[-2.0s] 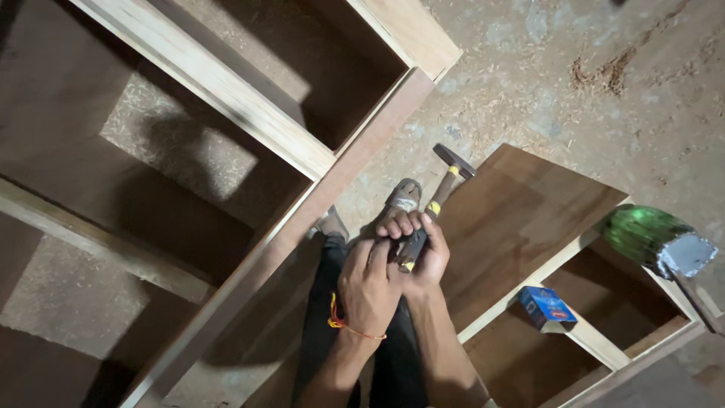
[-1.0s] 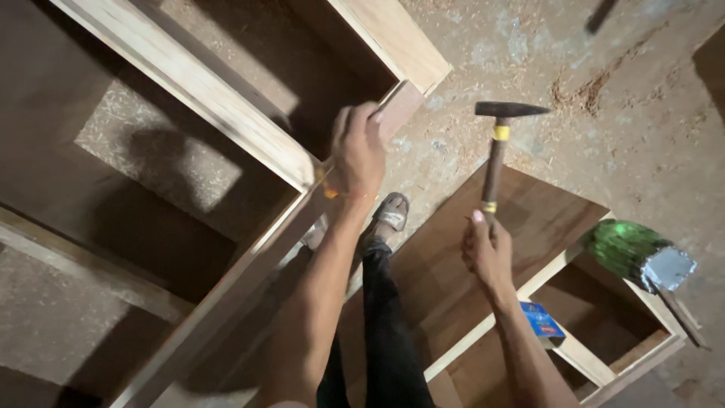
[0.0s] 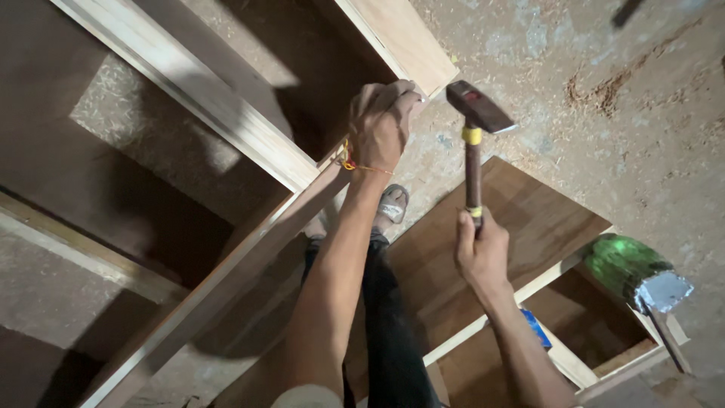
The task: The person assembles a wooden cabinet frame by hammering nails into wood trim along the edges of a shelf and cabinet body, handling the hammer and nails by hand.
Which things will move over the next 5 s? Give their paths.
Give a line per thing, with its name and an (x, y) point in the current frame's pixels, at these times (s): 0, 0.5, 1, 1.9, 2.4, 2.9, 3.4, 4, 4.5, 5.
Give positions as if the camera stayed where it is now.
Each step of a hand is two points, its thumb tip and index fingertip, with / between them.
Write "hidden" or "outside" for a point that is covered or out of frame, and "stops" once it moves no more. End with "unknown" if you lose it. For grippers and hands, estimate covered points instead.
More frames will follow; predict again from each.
hammer with yellow-banded handle: (473, 168) (473, 162) (454, 220) (449, 218) (458, 190) (507, 172) (594, 274) (553, 166) (593, 217) (465, 206)
long wooden trim strip: (249, 263) (245, 260) (242, 266) (244, 276) (249, 270) (242, 272) (231, 282) (235, 279) (226, 294) (224, 297)
small metal nail: (421, 97) (421, 101) (417, 114) stops
left hand: (411, 101)/(415, 96) (408, 105)/(411, 100) (392, 133)/(379, 109) (395, 136)/(383, 111) (409, 127)/(396, 109) (417, 128)/(401, 110) (420, 126)/(403, 99) (410, 116)/(397, 85) (420, 121)/(403, 84) (445, 229)/(439, 220)
right hand: (459, 205)/(459, 208) (463, 207)/(456, 224) (442, 257)/(432, 276) (443, 256)/(436, 277) (453, 225)/(455, 234) (488, 215)/(475, 233) (491, 228)/(494, 236) (499, 208)/(495, 213) (486, 191)/(486, 197) (463, 209)/(456, 218)

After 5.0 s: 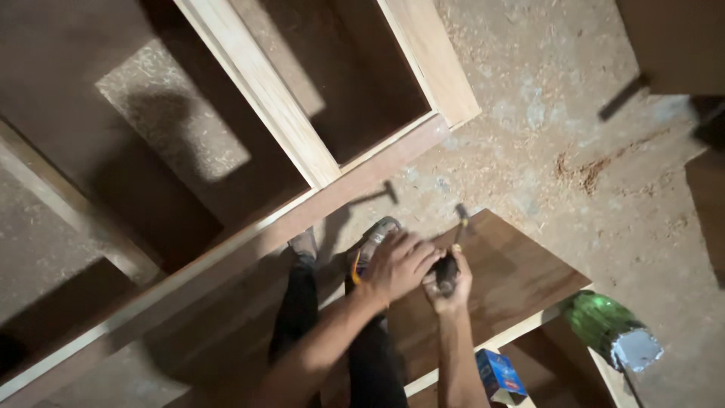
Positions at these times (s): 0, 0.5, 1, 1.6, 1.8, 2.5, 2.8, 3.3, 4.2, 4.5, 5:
hammer with yellow-banded handle: (455, 244) (430, 250) (484, 220) (441, 231) (427, 230) (448, 240) (393, 286) (394, 279) (377, 259) (382, 262) (383, 246)
left hand: (436, 259)/(431, 249) (411, 276)/(412, 264) (357, 209)/(362, 196) (373, 181)/(376, 179) (371, 179)/(377, 176) (399, 261)/(391, 257) (370, 302)/(370, 286) (336, 297)/(329, 292) (323, 212)/(322, 208) (321, 212)/(323, 209) (317, 208)/(314, 195)
right hand: (453, 246)/(445, 254) (437, 250)/(427, 259) (453, 247)/(443, 268) (440, 270)/(436, 286) (430, 266)/(435, 279) (431, 258)/(421, 266) (400, 273)/(391, 283) (396, 266)/(393, 282) (375, 300)/(376, 316) (375, 293)/(377, 301) (389, 289)/(394, 302)

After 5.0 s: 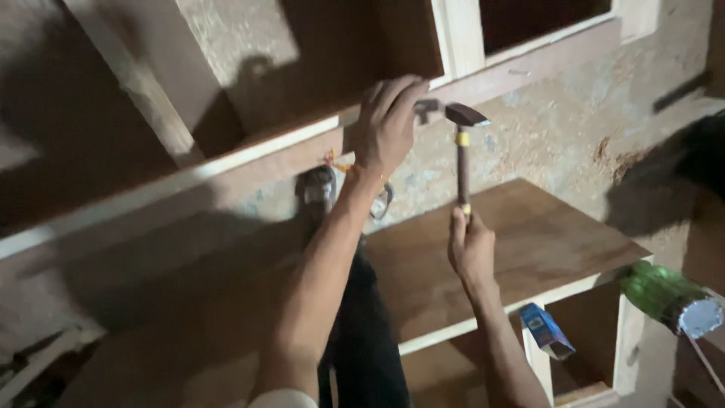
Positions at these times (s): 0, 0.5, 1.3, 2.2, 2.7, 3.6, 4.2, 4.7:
hammer with yellow-banded handle: (463, 172) (442, 224) (456, 214) (389, 205) (378, 251) (401, 245) (338, 227) (339, 221)
small metal nail: hidden (414, 233) (326, 175) (351, 144) (341, 145) stops
small metal nail: hidden hidden hidden hidden hidden (247, 233) (242, 179) (242, 182)
left hand: (414, 106)/(422, 86) (411, 250)/(412, 231) (321, 179)/(328, 175) (353, 140)/(355, 136) (340, 275)/(345, 257) (258, 232)/(262, 217) (260, 174)/(261, 173) (260, 173)/(261, 171)
right hand: (464, 219)/(459, 236) (434, 230)/(423, 231) (427, 238)/(415, 247) (382, 249)/(383, 255) (384, 246)/(372, 251) (364, 263)/(355, 278) (332, 272)/(333, 285) (336, 268)/(340, 274)

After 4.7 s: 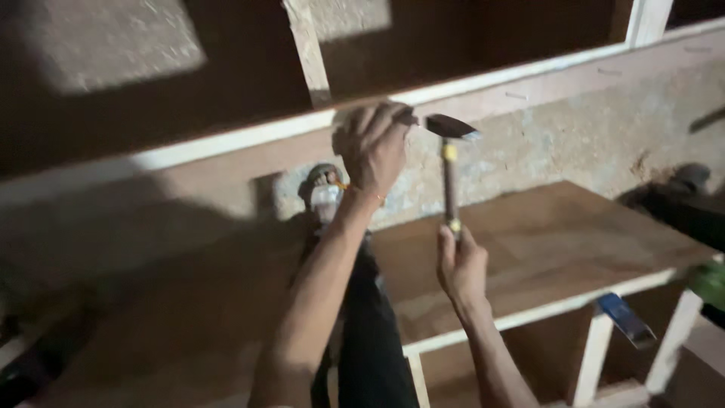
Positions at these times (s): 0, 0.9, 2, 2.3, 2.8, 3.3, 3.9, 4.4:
hammer with yellow-banded handle: (451, 187) (424, 229) (363, 215) (369, 223) (369, 214) (308, 266) (350, 234) (340, 254)
left hand: (406, 122)/(411, 119) (399, 256)/(398, 233) (332, 146)/(336, 144) (331, 147)/(335, 145) (326, 137)/(330, 127) (285, 274)/(287, 266) (233, 242)/(234, 240) (230, 192)/(227, 187)
right hand: (444, 235)/(442, 242) (429, 224)/(419, 235) (348, 255)/(349, 265) (350, 253)/(349, 262) (355, 255)/(355, 264) (323, 253)/(312, 256) (314, 254)/(305, 266) (316, 281)/(319, 288)

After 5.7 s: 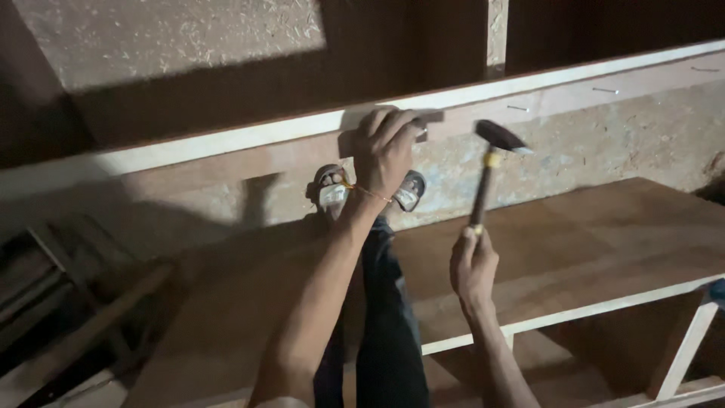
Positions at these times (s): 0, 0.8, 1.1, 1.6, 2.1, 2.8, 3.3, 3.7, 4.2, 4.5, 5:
hammer with yellow-banded handle: (483, 193) (433, 232) (441, 228) (379, 248) (388, 242) (364, 213) (379, 241) (341, 270) (398, 252) (355, 255) (302, 232)
small metal nail: hidden hidden hidden hidden hidden hidden hidden hidden (230, 207) (222, 160) (259, 166)
left hand: (412, 126)/(416, 126) (410, 265)/(407, 257) (327, 230)/(330, 229) (249, 206)/(252, 194) (338, 148)/(342, 147) (339, 148)/(339, 146) (330, 269)/(321, 258) (308, 291)/(316, 277) (220, 205)/(226, 188) (215, 168)/(217, 159) (249, 163)/(256, 169)
right hand: (466, 231)/(458, 244) (442, 229)/(426, 234) (414, 239)/(405, 249) (352, 285)/(351, 301) (370, 280)/(359, 293) (361, 256)/(363, 263) (361, 258)/(346, 264) (349, 266)/(339, 273) (365, 276)/(352, 287) (317, 290)/(312, 302) (286, 275)/(282, 289)

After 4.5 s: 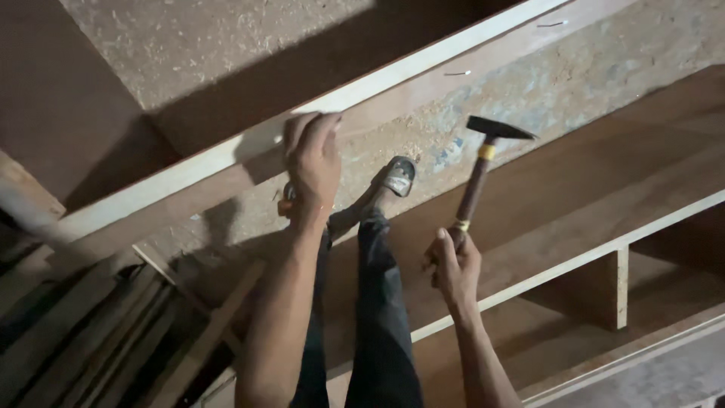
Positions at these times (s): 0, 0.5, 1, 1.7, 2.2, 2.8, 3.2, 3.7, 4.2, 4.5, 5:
hammer with yellow-banded handle: (473, 188) (417, 179) (395, 184) (425, 185) (417, 199) (390, 208) (357, 221) (399, 200) (348, 186) (323, 199) (308, 193)
long wooden trim strip: (561, 23) (561, 23) (561, 23) (549, 32) (543, 20) (552, 12) stops
small metal nail: (339, 118) (367, 120) (355, 122) (348, 113) (343, 106) stops
small metal nail: hidden hidden hidden hidden hidden hidden hidden (236, 198) (229, 151) (238, 152) (236, 157)
left hand: (334, 128)/(339, 115) (359, 118)/(367, 122) (348, 121)/(355, 122) (357, 134)/(346, 115) (332, 138)/(303, 92) (350, 198)/(336, 185) (326, 245)/(324, 239) (230, 204)/(229, 189) (227, 156)/(222, 154) (234, 153)/(236, 154) (230, 156)/(232, 153)
right hand: (443, 231)/(440, 245) (412, 223)/(408, 238) (399, 230)/(401, 237) (418, 225)/(416, 241) (411, 240)/(404, 265) (390, 215)/(378, 226) (363, 216)/(352, 227) (380, 229)/(371, 243) (355, 234)/(357, 250) (330, 246)/(340, 251) (326, 241)/(336, 242)

